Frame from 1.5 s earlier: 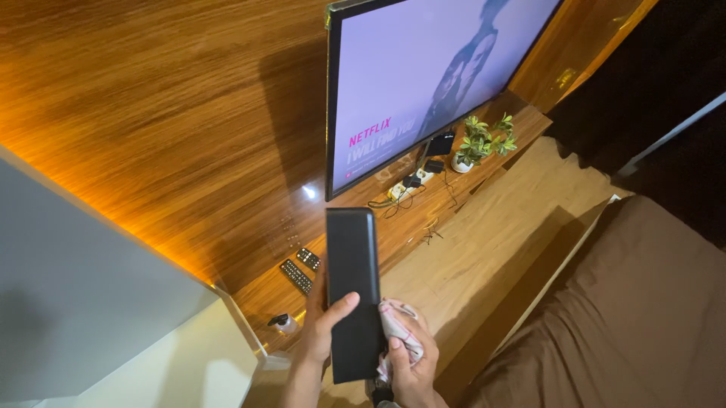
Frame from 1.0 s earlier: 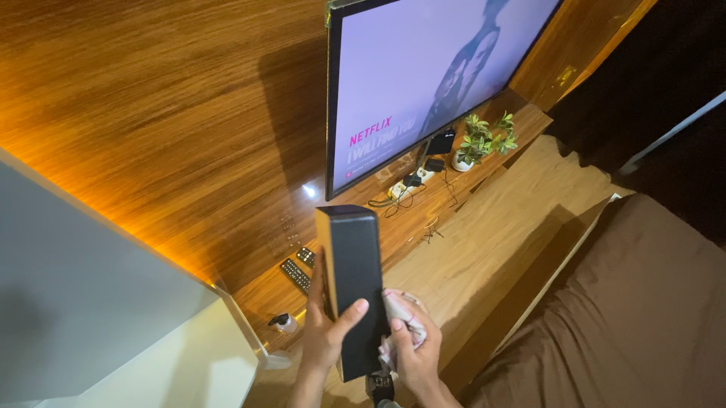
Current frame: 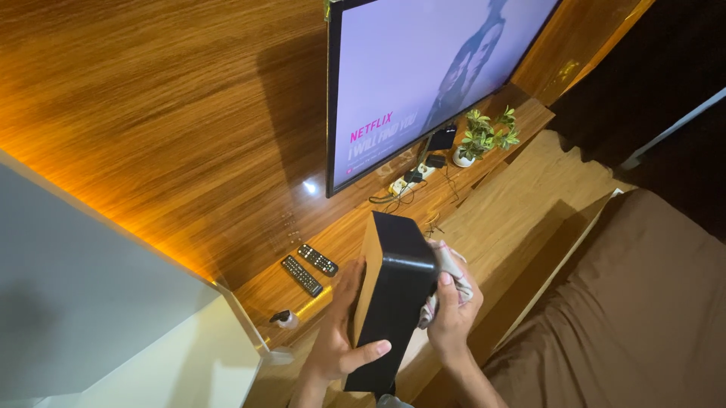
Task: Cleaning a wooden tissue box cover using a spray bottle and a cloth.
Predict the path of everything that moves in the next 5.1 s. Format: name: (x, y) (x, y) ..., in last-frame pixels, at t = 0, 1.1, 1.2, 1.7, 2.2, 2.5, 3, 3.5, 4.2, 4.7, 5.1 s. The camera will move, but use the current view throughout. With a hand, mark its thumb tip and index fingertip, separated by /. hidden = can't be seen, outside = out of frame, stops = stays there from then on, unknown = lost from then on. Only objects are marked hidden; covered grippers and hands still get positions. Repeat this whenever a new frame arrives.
black tissue box with wooden lid: (391, 297) (387, 304) (388, 305) (390, 307) (371, 294) (353, 293) (353, 286) (374, 279) (383, 286) (350, 286) (322, 294)
white and pink checked cloth: (447, 281) (447, 285) (447, 285) (447, 269) (423, 290) (407, 310) (405, 318) (432, 299) (433, 264) (425, 298) (417, 320)
left hand: (385, 347)/(361, 263) (378, 346)/(360, 263) (378, 350)/(362, 263) (374, 356)/(366, 268) (359, 343)/(359, 277) (349, 338)/(343, 277) (354, 335)/(346, 271) (380, 326)/(356, 277) (386, 341)/(362, 290) (349, 333)/(339, 283) (318, 339)/(322, 300)
right hand: (444, 274)/(440, 245) (440, 292)/(437, 257) (442, 285)/(436, 253) (446, 262)/(442, 240) (425, 277)/(418, 256) (405, 289)/(396, 272) (391, 303)/(384, 294) (419, 288)/(413, 279) (422, 249)/(409, 245) (403, 290)/(401, 290) (397, 304)/(390, 300)

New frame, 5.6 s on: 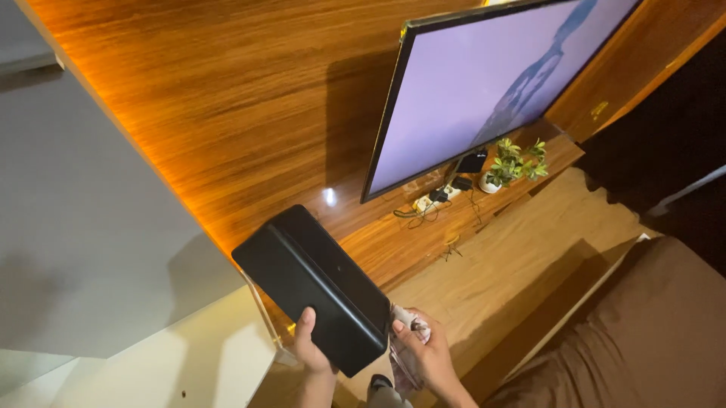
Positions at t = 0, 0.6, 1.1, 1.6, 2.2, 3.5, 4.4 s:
black tissue box with wooden lid: (315, 289) (328, 288) (361, 283) (360, 281) (353, 284) (360, 292) (379, 297)
white and pink checked cloth: (407, 345) (415, 339) (442, 313) (443, 304) (435, 306) (440, 315) (429, 302)
left hand: (306, 313)/(321, 292) (323, 294)/(322, 274) (356, 280)/(348, 263) (354, 276)/(340, 264) (348, 281)/(342, 271) (352, 290)/(359, 283) (372, 296)/(386, 292)
right hand: (396, 324)/(393, 324) (402, 339)/(401, 322) (428, 317)/(422, 306) (430, 310)/(423, 301) (423, 310)/(414, 302) (433, 321)/(421, 313) (423, 307)/(411, 298)

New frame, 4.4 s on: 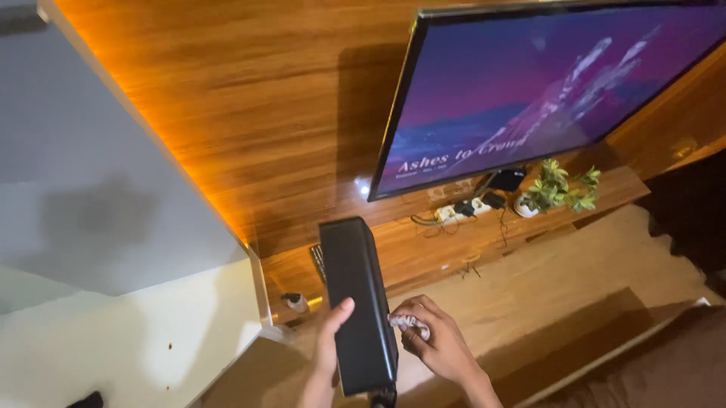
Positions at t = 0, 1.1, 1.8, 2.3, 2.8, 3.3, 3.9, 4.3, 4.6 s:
black tissue box with wooden lid: (358, 306) (360, 304) (382, 322) (378, 321) (372, 321) (353, 300) (355, 299) (361, 304) (373, 309)
white and pink checked cloth: (410, 325) (414, 348) (440, 290) (431, 288) (425, 304) (409, 343) (408, 354) (412, 342) (422, 336)
left hand: (350, 303)/(369, 303) (353, 300)/(348, 264) (383, 332)/(367, 273) (371, 332)/(366, 270) (367, 326)/(361, 275) (339, 297)/(357, 295) (348, 296)/(349, 271) (365, 309)/(334, 261) (376, 324)/(346, 266)
right hand: (401, 329)/(391, 316) (405, 355)/(394, 338) (431, 279)/(431, 267) (422, 276)/(423, 264) (417, 293)/(415, 282) (396, 341)/(391, 329) (395, 350)/(390, 336) (399, 342)/(394, 334) (412, 315)/(407, 306)

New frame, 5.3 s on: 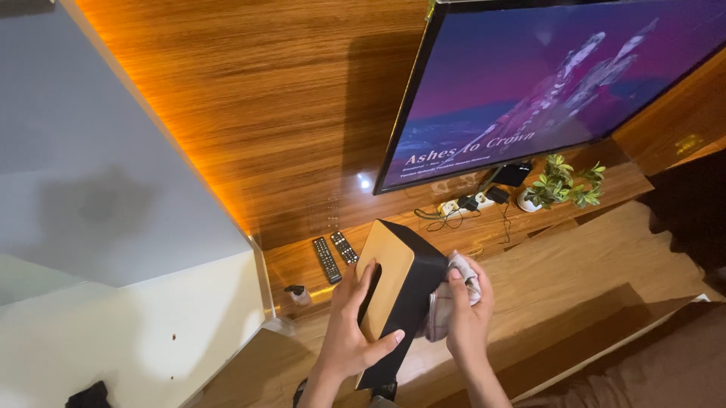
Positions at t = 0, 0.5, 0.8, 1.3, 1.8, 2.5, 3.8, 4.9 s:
black tissue box with wooden lid: (394, 297) (378, 298) (369, 304) (382, 307) (414, 309) (431, 309) (396, 267) (381, 252)
white and pink checked cloth: (451, 297) (449, 317) (441, 338) (433, 364) (453, 373) (495, 379) (427, 320) (398, 303)
left hand: (401, 335)/(370, 259) (388, 352)/(386, 271) (374, 357)/(394, 285) (393, 360)/(387, 281) (380, 301)/(357, 283) (390, 287)/(383, 284) (377, 232)/(374, 231) (379, 254)/(375, 242)
right hand: (454, 273)/(457, 259) (455, 276)/(449, 263) (429, 310)/(427, 278) (441, 317)/(428, 306) (473, 326)/(454, 323) (487, 335)/(483, 324) (422, 288)/(422, 290) (404, 272)/(403, 274)

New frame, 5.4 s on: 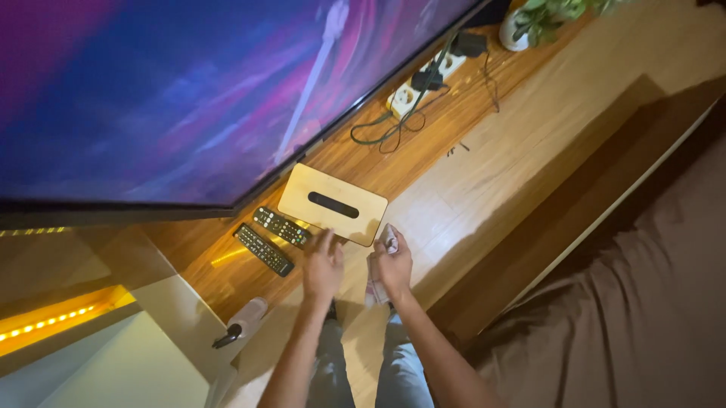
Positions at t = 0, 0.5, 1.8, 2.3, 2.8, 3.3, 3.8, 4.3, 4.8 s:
white and pink checked cloth: (379, 272) (380, 279) (394, 324) (410, 356) (427, 378) (443, 365) (521, 308) (547, 279) (584, 246)
left hand: (339, 245)/(331, 228) (360, 270)/(362, 258) (368, 308)/(376, 300) (377, 343)/(380, 335) (401, 358)/(403, 341) (421, 335)/(419, 326) (497, 282)/(491, 269) (517, 249)/(512, 252) (585, 225)/(556, 212)
right hand: (378, 242)/(385, 228) (379, 244)/(380, 231) (400, 310)/(396, 295) (419, 328)/(416, 320) (447, 361)/(445, 365) (484, 358)/(474, 357) (567, 283)/(555, 280) (591, 244)/(559, 255) (626, 208)/(603, 202)

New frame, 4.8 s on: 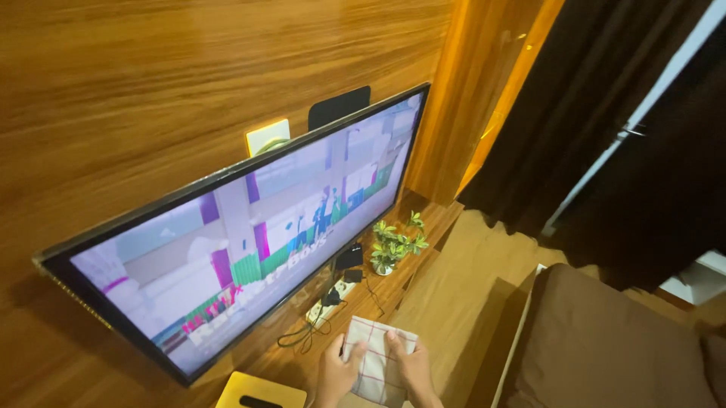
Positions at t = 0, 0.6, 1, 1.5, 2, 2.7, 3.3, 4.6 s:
white and pink checked cloth: (379, 359) (401, 348) (413, 316) (424, 289) (389, 329) (396, 339) (416, 295) (440, 300)
left hand: (364, 343)/(358, 342) (391, 337)/(388, 329) (390, 304)/(392, 304) (409, 273)/(404, 275) (364, 319)/(360, 319) (374, 325)/(361, 323) (394, 286)/(391, 286) (420, 283)/(418, 286)
right hand: (391, 335)/(389, 337) (415, 332)/(424, 337) (430, 302)/(427, 302) (430, 264)/(428, 266) (389, 305)/(389, 305) (398, 311)/(392, 316) (414, 270)/(410, 282) (445, 275)/(442, 287)

